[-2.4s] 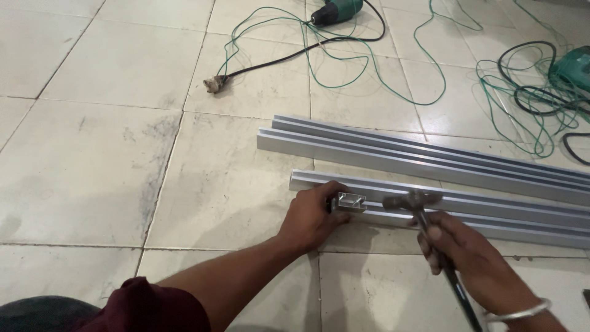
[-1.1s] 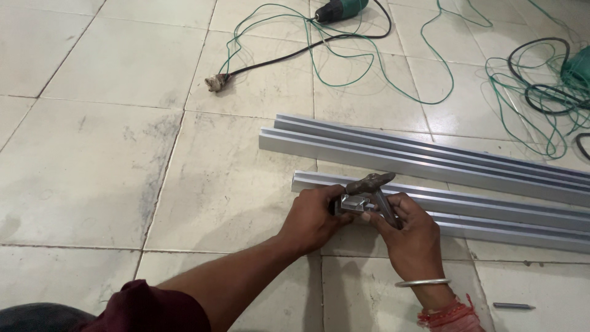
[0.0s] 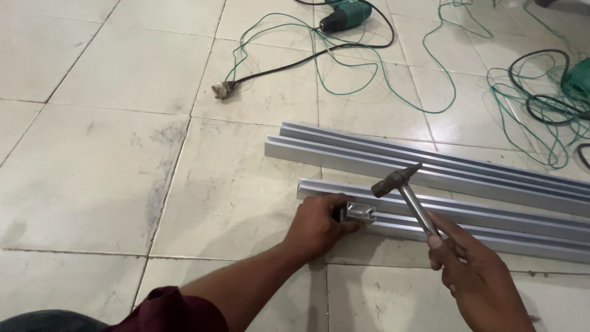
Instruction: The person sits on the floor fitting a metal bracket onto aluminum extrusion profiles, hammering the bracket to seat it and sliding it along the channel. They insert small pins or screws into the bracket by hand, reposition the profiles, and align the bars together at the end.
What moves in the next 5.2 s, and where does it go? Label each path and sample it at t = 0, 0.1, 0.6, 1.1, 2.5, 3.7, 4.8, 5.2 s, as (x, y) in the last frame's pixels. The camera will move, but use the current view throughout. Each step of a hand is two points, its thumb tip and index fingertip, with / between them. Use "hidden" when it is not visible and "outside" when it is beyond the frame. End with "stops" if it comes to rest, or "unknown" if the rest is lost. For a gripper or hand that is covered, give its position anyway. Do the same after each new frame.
steel hammer: (419, 214) (419, 211) (414, 211) (412, 212) (436, 237) (440, 216) (396, 260) (398, 267)
small metal bracket: (360, 213) (360, 213) (359, 212) (358, 212) (360, 213) (362, 220) (302, 161) (300, 164)
long aluminum profile: (479, 240) (483, 240) (476, 238) (477, 240) (520, 251) (512, 251) (505, 276) (504, 282)
long aluminum profile: (447, 208) (447, 208) (447, 208) (447, 208) (447, 208) (447, 208) (480, 219) (477, 218)
left hand: (357, 227)/(352, 212) (357, 227)/(351, 212) (357, 226)/(352, 212) (356, 226)/(354, 210) (358, 227)/(355, 212) (363, 234)/(362, 216) (317, 164)/(302, 172) (316, 167)/(301, 174)
right hand: (431, 241)/(431, 217) (430, 241)/(430, 219) (427, 238)/(425, 220) (423, 240)/(424, 221) (452, 275)/(449, 226) (446, 249)/(447, 225) (402, 270)/(406, 258) (399, 280)/(407, 264)

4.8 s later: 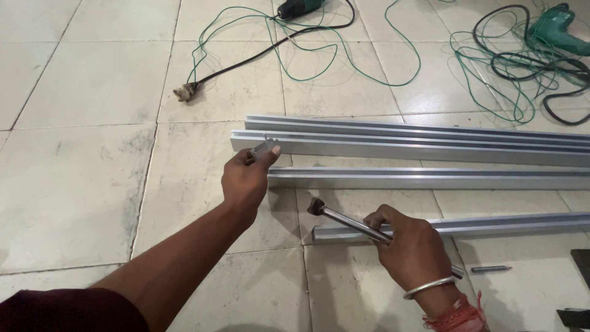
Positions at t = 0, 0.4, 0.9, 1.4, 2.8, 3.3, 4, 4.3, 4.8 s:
steel hammer: (364, 229) (366, 235) (418, 215) (413, 195) (377, 188) stops
small metal bracket: (265, 148) (264, 152) (277, 166) (328, 208) (326, 190) stops
long aluminum profile: (456, 227) (454, 231) (425, 244) (427, 240) stops
long aluminum profile: (431, 178) (430, 178) (426, 185) (484, 208) (446, 196) (441, 195) stops
left hand: (277, 149)/(268, 159) (277, 153)/(268, 162) (291, 171)/(279, 176) (332, 219)/(330, 205) (324, 203)/(321, 189) stops
right hand: (370, 237)/(372, 225) (368, 246)/(374, 231) (415, 245)/(430, 230) (400, 219)/(418, 215) (362, 217)/(379, 207) stops

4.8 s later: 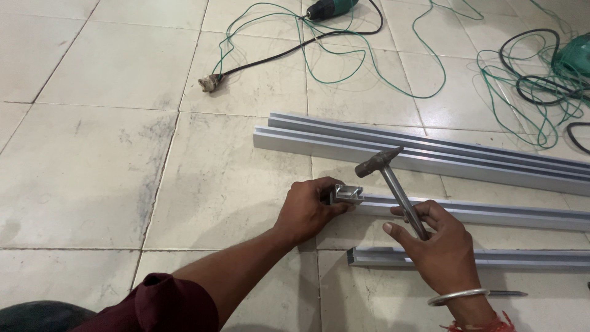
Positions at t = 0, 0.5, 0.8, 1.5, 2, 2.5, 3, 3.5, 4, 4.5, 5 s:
steel hammer: (401, 197) (407, 195) (408, 196) (403, 210) (405, 201) (423, 184) (440, 182) (433, 183) (429, 183) (426, 183) (417, 185)
small metal bracket: (348, 194) (347, 194) (347, 194) (347, 194) (347, 194) (347, 194) (364, 219) (276, 119) (314, 157) (328, 150) (333, 161)
long aluminum profile: (467, 212) (469, 212) (471, 212) (469, 213) (468, 213) (476, 213) (502, 243) (483, 242) stops
long aluminum profile: (422, 161) (422, 161) (422, 161) (422, 161) (422, 161) (422, 161) (422, 161) (434, 164) (452, 183) (455, 187) (455, 187)
left hand: (349, 207)/(346, 194) (349, 207)/(346, 193) (348, 207)/(344, 191) (347, 207)/(345, 192) (348, 207)/(345, 193) (346, 207)/(341, 192) (370, 240)/(358, 222) (294, 124)/(267, 119) (326, 164)/(311, 163) (336, 163)/(321, 148) (331, 173)/(330, 158)
right hand: (382, 225)/(401, 220) (399, 216)/(404, 216) (410, 214)/(414, 219) (412, 229)/(412, 198) (410, 224)/(414, 190) (423, 208)/(430, 174) (440, 206)/(447, 174) (432, 204)/(439, 175) (429, 205)/(435, 173) (425, 205)/(431, 174) (418, 208)/(426, 178)

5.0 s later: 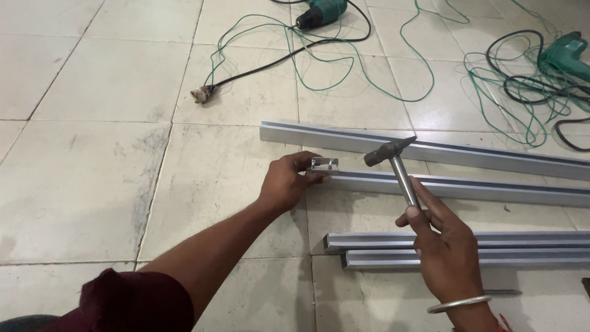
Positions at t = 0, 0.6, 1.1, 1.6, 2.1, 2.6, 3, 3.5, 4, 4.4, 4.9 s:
steel hammer: (406, 186) (405, 187) (399, 189) (395, 191) (391, 193) (388, 193) (387, 194) (385, 193) (385, 193) (391, 195) (393, 199)
small metal bracket: (324, 166) (345, 183) (341, 186) stops
long aluminum profile: (447, 187) (462, 201) (456, 201) (452, 201) (445, 201) (439, 200) (435, 200) (433, 199) (432, 200) (431, 200) (446, 200)
left hand: (323, 178)/(322, 163) (345, 196)/(336, 185) (340, 198)/(338, 184) (343, 198)/(339, 186) (340, 199)/(337, 187) stops
right hand: (407, 209)/(414, 179) (406, 208)/(412, 180) (398, 208)/(406, 183) (396, 213)/(401, 184) (390, 210)/(396, 185) (386, 211)/(392, 187) (386, 212)/(392, 188) (385, 212)/(390, 188) (386, 213)/(391, 189) (394, 212)/(398, 189) (400, 214)/(402, 186)

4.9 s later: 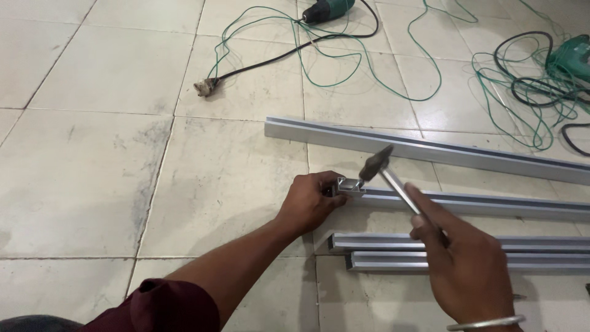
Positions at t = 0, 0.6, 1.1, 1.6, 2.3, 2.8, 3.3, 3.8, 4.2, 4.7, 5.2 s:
steel hammer: (407, 201) (402, 189) (427, 181) (441, 177) (437, 177) (437, 177) (434, 179) (426, 181) (422, 182) (420, 183) (415, 184)
small metal bracket: (350, 186) (350, 187) (354, 192) (368, 221) (269, 112) (309, 142) (344, 156) (342, 164) (361, 187) stops
long aluminum profile: (463, 204) (462, 203) (478, 212) (510, 232) (495, 231) stops
long aluminum profile: (428, 152) (428, 152) (428, 152) (428, 152) (448, 151) (465, 172) (476, 183) (473, 186) (480, 201) stops
left hand: (345, 199)/(344, 185) (344, 200)/(343, 185) (351, 209)/(348, 195) (362, 238)/(355, 219) (280, 124)/(267, 122) (317, 156)/(307, 148) (346, 170)/(341, 156) (338, 175)/(335, 165) (360, 201)/(354, 188) (367, 202)/(364, 188) (363, 204)/(361, 189)
right hand: (415, 217)/(416, 189) (407, 211)/(410, 176) (426, 200)/(434, 170) (439, 199)/(448, 169) (436, 196)/(445, 173) (435, 197)/(445, 171) (433, 198)/(442, 171) (427, 202)/(434, 177) (424, 204)/(431, 179) (421, 205)/(426, 179) (417, 206)/(422, 179)

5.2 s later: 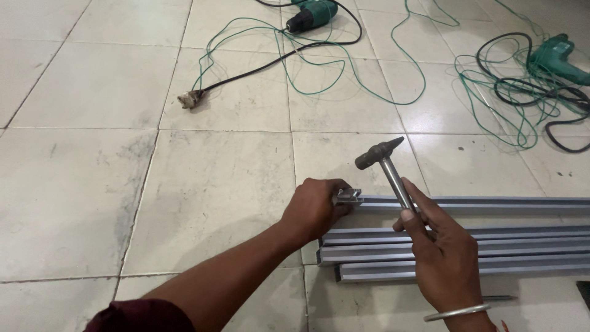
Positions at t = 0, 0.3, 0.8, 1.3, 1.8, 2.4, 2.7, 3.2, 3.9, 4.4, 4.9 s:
steel hammer: (399, 189) (403, 189) (398, 189) (397, 190) (396, 190) (394, 191) (394, 191) (397, 204) (398, 208) (397, 206) (391, 202)
right hand: (402, 211)/(406, 183) (402, 209)/(409, 185) (399, 209)/(406, 185) (398, 209)/(405, 186) (397, 209)/(404, 187) (396, 209)/(403, 187) (395, 211)/(401, 188) (400, 219)/(404, 195) (403, 227)/(401, 200) (404, 227)/(401, 194) (393, 221)/(396, 193)

